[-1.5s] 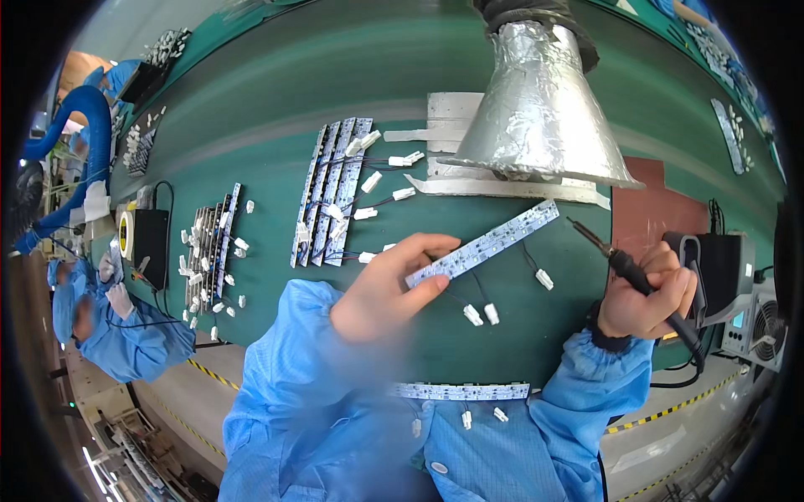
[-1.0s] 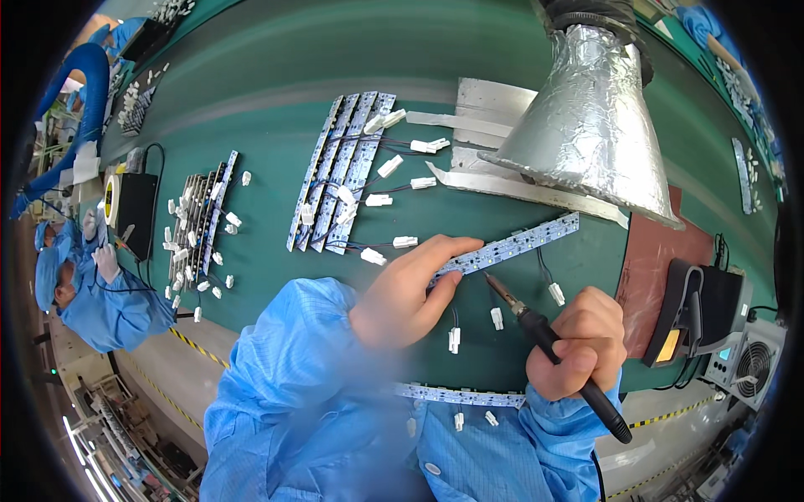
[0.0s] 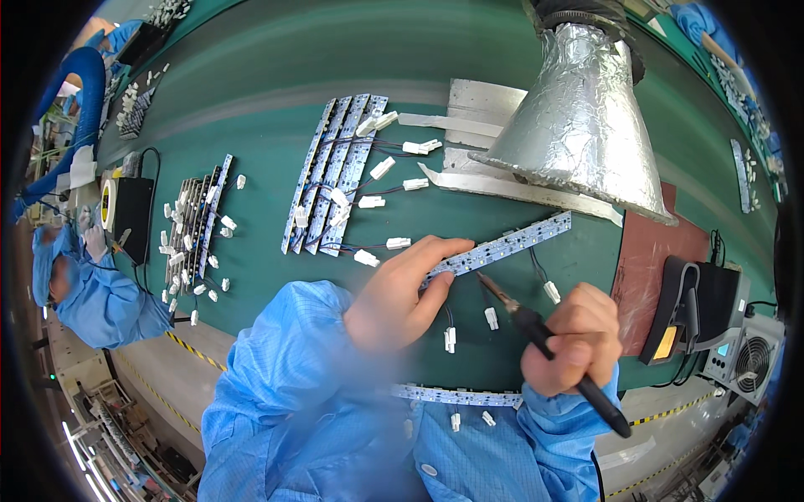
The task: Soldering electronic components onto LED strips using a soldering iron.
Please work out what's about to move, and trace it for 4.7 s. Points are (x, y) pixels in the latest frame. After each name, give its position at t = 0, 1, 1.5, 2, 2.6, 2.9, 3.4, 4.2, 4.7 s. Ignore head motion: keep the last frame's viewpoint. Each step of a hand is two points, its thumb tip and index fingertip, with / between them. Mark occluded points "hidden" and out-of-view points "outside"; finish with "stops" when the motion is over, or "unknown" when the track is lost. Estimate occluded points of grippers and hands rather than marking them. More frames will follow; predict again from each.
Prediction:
black soldering iron: (538, 331) (582, 301) (628, 294) (623, 279) (620, 275) (639, 280) (644, 274) stops
LED strip with wired connectors: (499, 248) (498, 250) (498, 251) (503, 248) (507, 246) (508, 246) (453, 259) (297, 172) (297, 172)
left hand: (445, 278)/(466, 244) (449, 284)/(466, 249) (449, 282)/(466, 249) (448, 282)/(463, 249) (446, 285)/(463, 251) (448, 285)/(465, 252) (374, 314)/(379, 271) (275, 221)/(275, 191) (427, 406)/(449, 376)
right hand: (580, 342)/(569, 339) (623, 295)/(605, 310) (676, 285)/(649, 308) (669, 269)/(638, 279) (663, 263)/(640, 286) (687, 274)/(662, 292) (687, 266)/(665, 286) (679, 260)/(658, 282) (682, 258)/(661, 280)

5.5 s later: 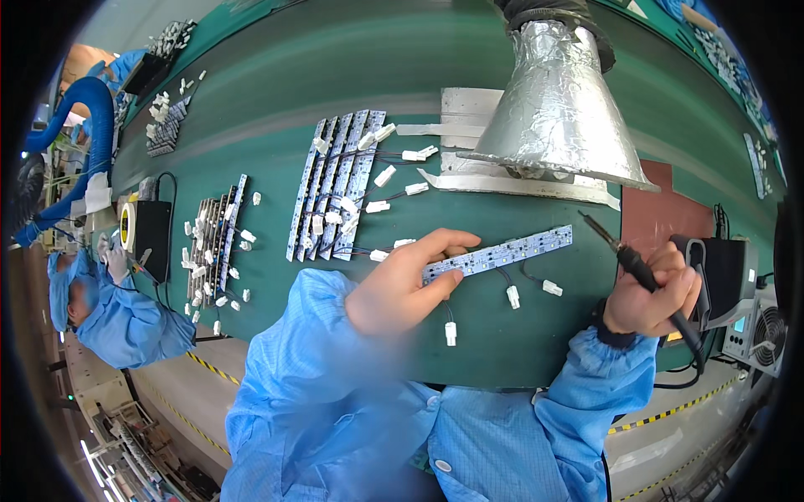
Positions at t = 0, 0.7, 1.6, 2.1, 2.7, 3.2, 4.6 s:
black soldering iron: (639, 270) (526, 319) (585, 299) (578, 288) (597, 287) (621, 264) (652, 254)
LED strip with wired connectors: (498, 256) (497, 250) (492, 249) (497, 248) (500, 249) (501, 245) (507, 294)
left hand: (458, 277)/(471, 247) (457, 272)/(464, 243) (455, 279)/(467, 242) (454, 281)/(472, 246) (459, 280)/(474, 246) (453, 281)/(466, 249) (438, 294)/(450, 252)
right hand: (688, 268)/(661, 286) (560, 328)/(556, 322) (633, 298)/(609, 308) (619, 278)/(605, 297) (639, 277)/(620, 295) (661, 241)/(642, 270) (694, 244)/(672, 266)

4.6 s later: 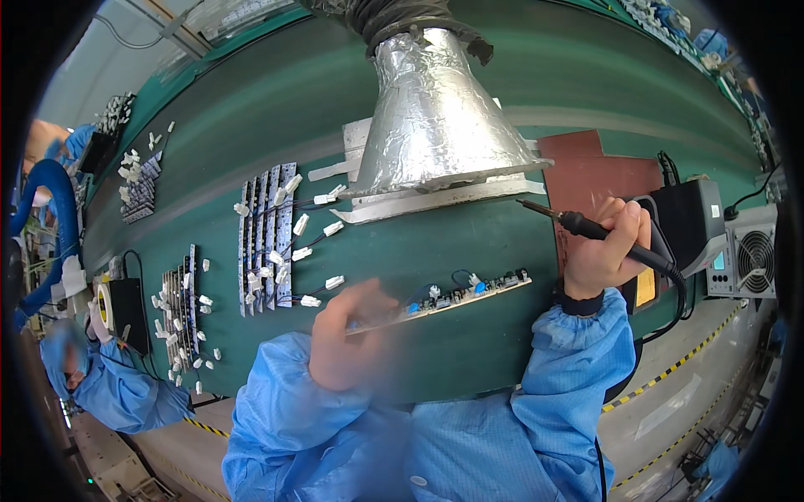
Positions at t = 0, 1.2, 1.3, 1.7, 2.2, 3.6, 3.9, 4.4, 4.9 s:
LED strip with wired connectors: (440, 307) (445, 317) (446, 318) (447, 308) (225, 246) hidden hidden hidden hidden
batch of LED strips: (268, 238) (268, 238) (268, 238) (268, 238) (268, 238) (312, 78) (324, 73) stops
batch of LED strips: (180, 314) (180, 314) (180, 314) (180, 314) (180, 314) (180, 314) (180, 314) (188, 299) (344, 335)
left hand: (378, 321)/(374, 281) (382, 326)/(373, 288) (382, 327)/(374, 287) (380, 354)/(365, 308) (231, 300)/(220, 279) (323, 115)/(288, 82) (263, 251)/(226, 208) (199, 319)/(176, 299) (360, 377)/(348, 324)
right hand: (634, 203)/(615, 233) (634, 200)/(614, 231) (635, 199)/(615, 230) (635, 197)/(615, 225) (627, 200)/(614, 226) (629, 194)/(620, 214) (634, 196)/(624, 222) (623, 196)/(615, 189) (614, 193)/(602, 218)

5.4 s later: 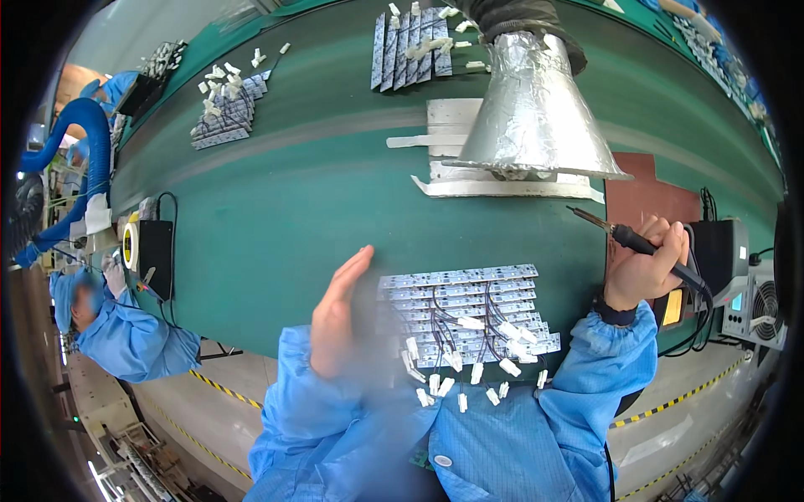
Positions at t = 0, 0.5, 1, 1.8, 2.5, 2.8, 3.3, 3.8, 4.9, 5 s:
black soldering iron: (634, 241) (602, 237) (645, 253) (657, 269) (650, 265) (646, 266) (639, 264) (641, 267) (645, 275) (645, 273)
batch of LED strips: (227, 113) (227, 113) (227, 113) (227, 113) (272, 79) (281, 66) (288, 53) (290, 59) (305, 57) (290, 60)
left hand: (340, 304)/(369, 258) (438, 293)/(453, 276) (470, 294)/(487, 263) (352, 210)/(356, 184) (281, 82)/(254, 90) (289, 67)/(260, 70) (310, 54)/(283, 49) (308, 51)/(291, 39) (316, 46)/(306, 46) (293, 46)/(282, 48)
right hand: (673, 220)/(658, 248) (646, 212)/(630, 241) (690, 242)/(670, 265) (692, 260)/(675, 282) (684, 252)/(669, 275) (681, 252)/(665, 272) (675, 248)/(657, 269) (678, 251)/(660, 275) (684, 263)/(665, 287) unknown

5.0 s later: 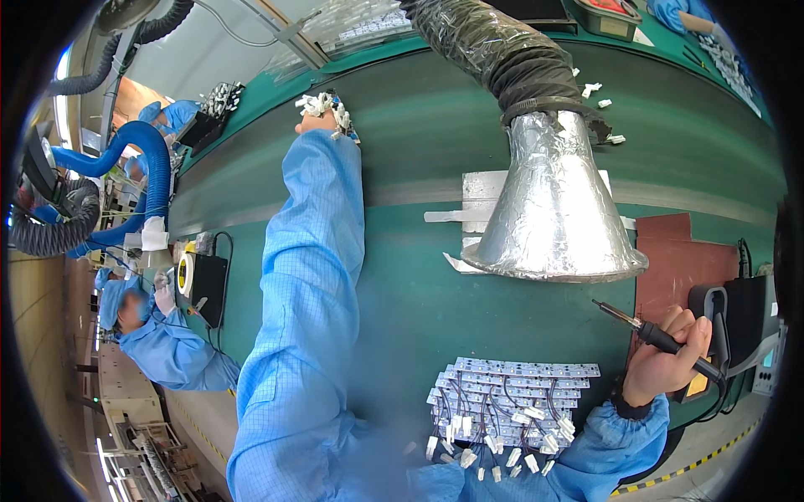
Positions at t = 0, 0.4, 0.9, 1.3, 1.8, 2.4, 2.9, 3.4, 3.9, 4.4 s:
black soldering iron: (662, 344) (662, 337) (667, 327) (671, 323) (670, 328) (676, 324) (678, 322) (665, 331) (696, 358) (558, 388)
batch of LED strips: (328, 119) (280, 141) (275, 299) (320, 324) (431, 327) (289, 310) stops
LED strip with wired connectors: (528, 369) (528, 369) (528, 369) (528, 369) (528, 369) (528, 369) (528, 369) (528, 369) (522, 370) (519, 315)
left hand: (330, 107)/(320, 107) (261, 131)/(269, 126) (260, 286)/(256, 264) (313, 327)/(313, 288) (398, 336)/(420, 291) (291, 309)/(278, 286) (243, 333)/(228, 298) (452, 392)/(451, 361) (483, 381)/(490, 357) (486, 346)/(492, 316)

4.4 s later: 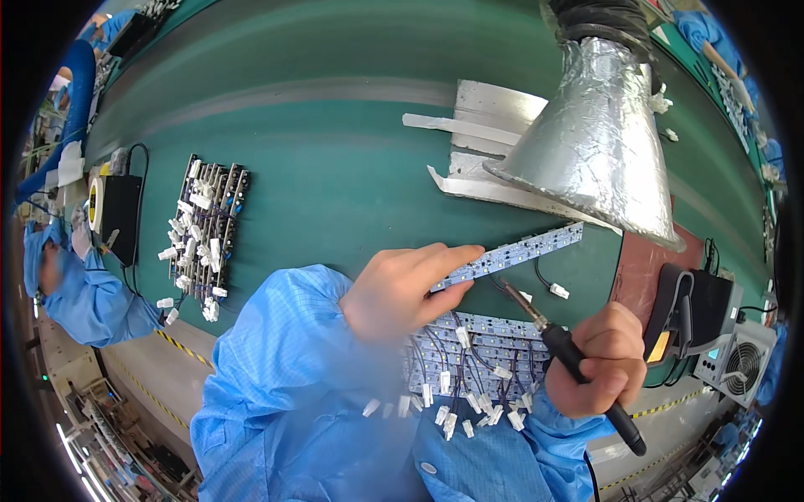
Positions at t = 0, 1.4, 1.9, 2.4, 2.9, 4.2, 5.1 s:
black soldering iron: (568, 351) (597, 324) (592, 313) (591, 312) (627, 302) (645, 308) hidden
LED strip with wired connectors: (507, 256) (500, 256) (502, 255) (504, 253) (489, 251) (487, 252) (514, 247)
left hand: (463, 287)/(477, 252) (454, 286)/(467, 252) (451, 283)/(465, 250) (445, 284)/(459, 251) (427, 279)/(442, 246) (416, 273)/(433, 239) (512, 223)/(500, 213)
right hand: (615, 372)/(595, 362) (645, 333)/(619, 334) (638, 314)/(613, 322) (638, 309)/(615, 321) (673, 294)/(647, 315) (690, 305)/(660, 320) unknown

